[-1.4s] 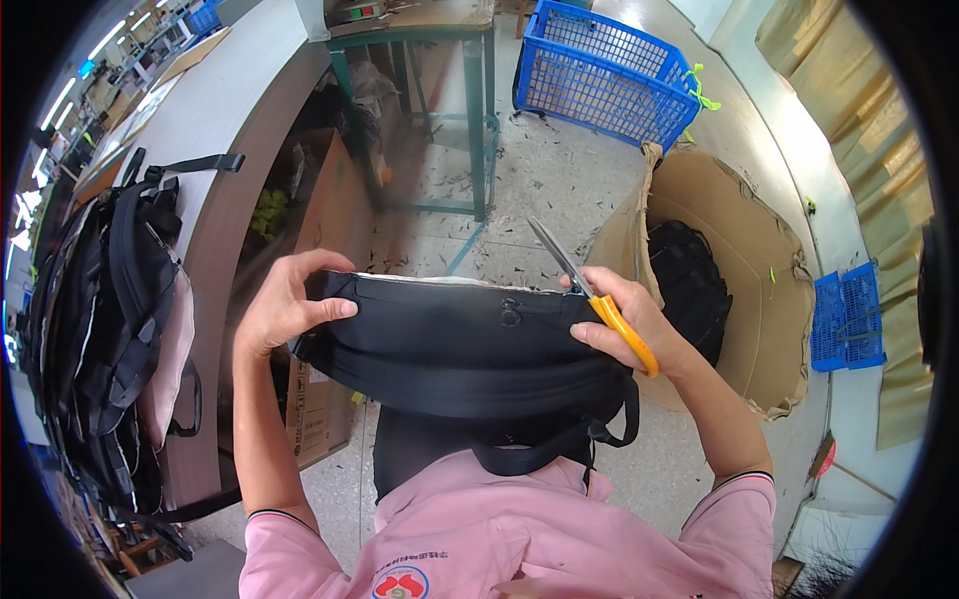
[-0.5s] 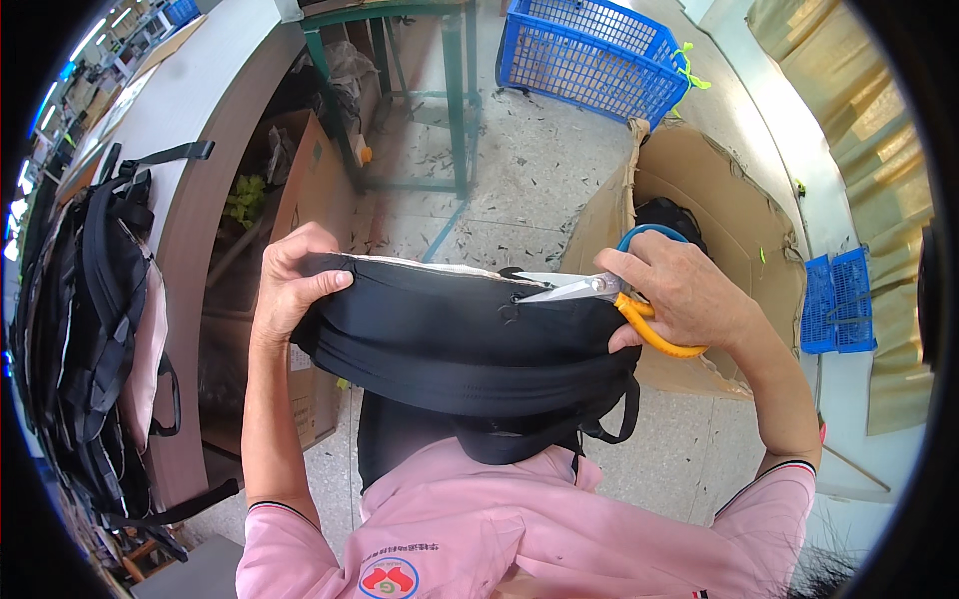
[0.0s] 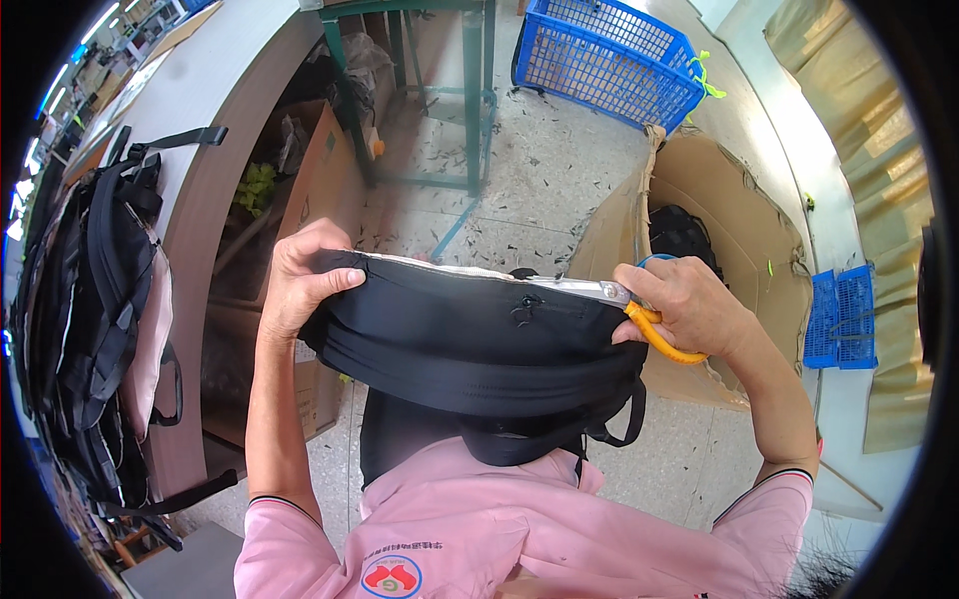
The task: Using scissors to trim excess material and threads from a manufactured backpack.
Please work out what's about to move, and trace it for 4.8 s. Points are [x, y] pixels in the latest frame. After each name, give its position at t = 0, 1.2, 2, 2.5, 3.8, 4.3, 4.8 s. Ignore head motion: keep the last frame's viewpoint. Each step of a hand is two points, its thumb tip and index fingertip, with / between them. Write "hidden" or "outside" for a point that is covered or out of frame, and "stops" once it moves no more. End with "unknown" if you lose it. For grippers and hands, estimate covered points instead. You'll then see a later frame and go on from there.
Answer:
orange and blue handled scissors: [626, 299] [590, 295] [583, 303] [592, 314] [557, 310] [547, 314] [534, 316]
black backpack panel: [472, 344] [461, 348] [453, 359] [454, 369] [451, 380] [441, 380] [440, 382]
left hand: [366, 280]/[349, 264] [365, 289]/[349, 273] [357, 303]/[338, 287] [350, 311]/[328, 298] [352, 329]/[334, 316] [352, 331]/[332, 320] [358, 334]/[334, 319]
right hand: [615, 341]/[624, 286] [579, 355]/[582, 277] [574, 369]/[579, 289] [585, 368]/[590, 297] [556, 382]/[555, 290] [539, 369]/[548, 294] [532, 363]/[534, 292]

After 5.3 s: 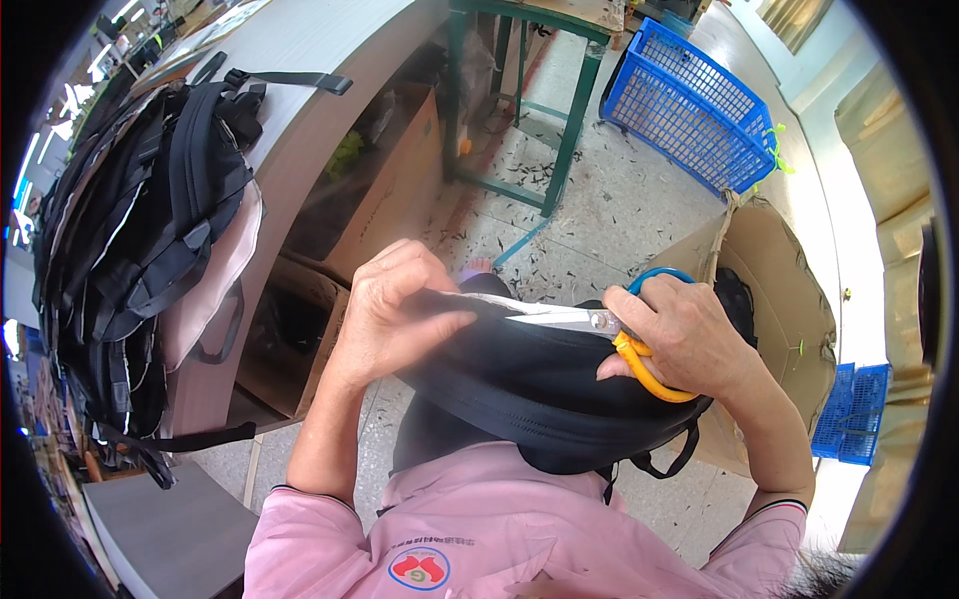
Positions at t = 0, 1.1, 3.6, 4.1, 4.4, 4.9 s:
orange and blue handled scissors: [614, 328] [614, 308] hidden [563, 173] [599, 237] [609, 347]
black backpack panel: [532, 385] [525, 368] [755, 326] stops
black backpack panel: hidden hidden [66, 112] [352, 225] [436, 262] [494, 351]
left hand: [472, 320]/[452, 298] [431, 308]/[421, 272] unknown

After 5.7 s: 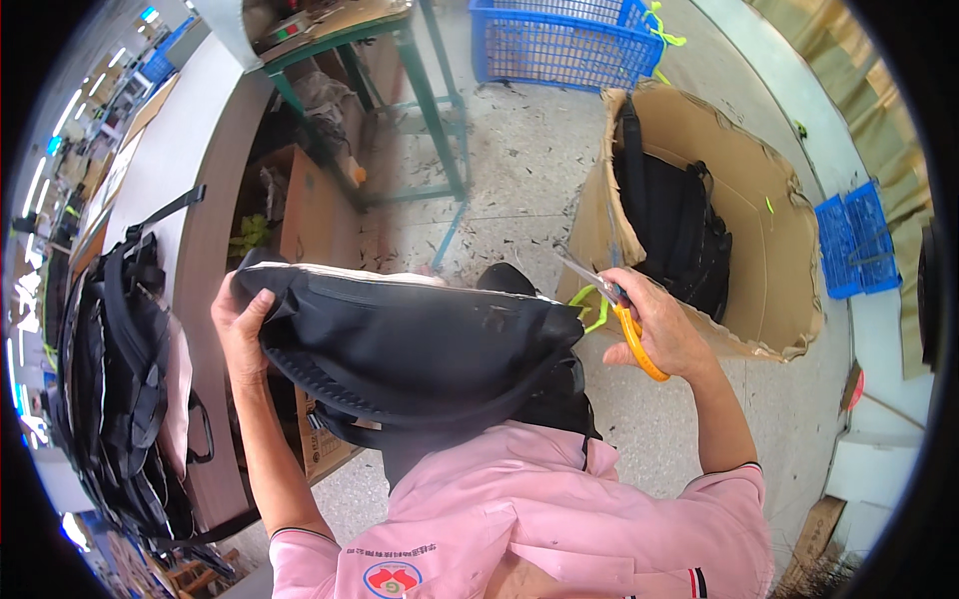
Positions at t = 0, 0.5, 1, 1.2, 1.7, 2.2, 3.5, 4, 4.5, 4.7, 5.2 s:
orange and blue handled scissors: [617, 304] [600, 330] [590, 327] [592, 320] [597, 320] [592, 316] [540, 293] [518, 315] [514, 320] [514, 322] [496, 327]
black backpack panel: [412, 347] [410, 344] [408, 347] [407, 348] [408, 355] [406, 352] [402, 364] [392, 375] [382, 386] [377, 391] [372, 396]
right hand: [596, 370]/[605, 279] [578, 381]/[597, 309] [571, 365]/[587, 309] [575, 357]/[591, 300] [582, 359]/[592, 300] [581, 355]/[587, 300] [544, 365]/[528, 270] [519, 369]/[508, 303] [515, 380]/[505, 303] [512, 374]/[503, 308] [502, 388]/[489, 308]

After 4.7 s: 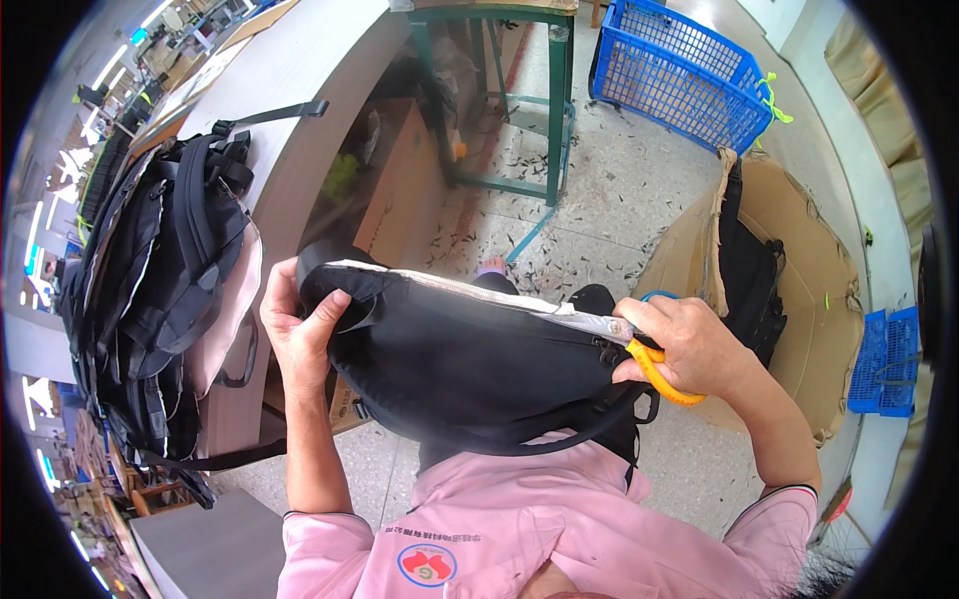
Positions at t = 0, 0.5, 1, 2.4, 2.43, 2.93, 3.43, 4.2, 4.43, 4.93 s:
orange and blue handled scissors: [629, 337] [617, 336] [603, 334] [573, 329] [572, 329] [552, 320] [532, 316] [513, 320] [504, 319] [512, 321]
black backpack panel: [477, 367] [472, 371] [469, 375] [453, 380] [453, 380] [451, 377] [447, 378] [440, 384] stops
left hand: [348, 291]/[320, 264] [346, 300]/[316, 274] [347, 306]/[314, 283] [337, 323]/[301, 305] [336, 323]/[301, 305] [340, 326]/[304, 307] [341, 331]/[308, 310] [346, 335]/[317, 309] stops
right hand: [613, 385]/[623, 321] [606, 395]/[613, 317] [602, 410]/[599, 311] [574, 394]/[573, 309] [571, 394]/[571, 308] [548, 370]/[552, 293] [531, 365]/[532, 290] [510, 372]/[510, 296] [505, 382]/[499, 292] [514, 387]/[508, 289]

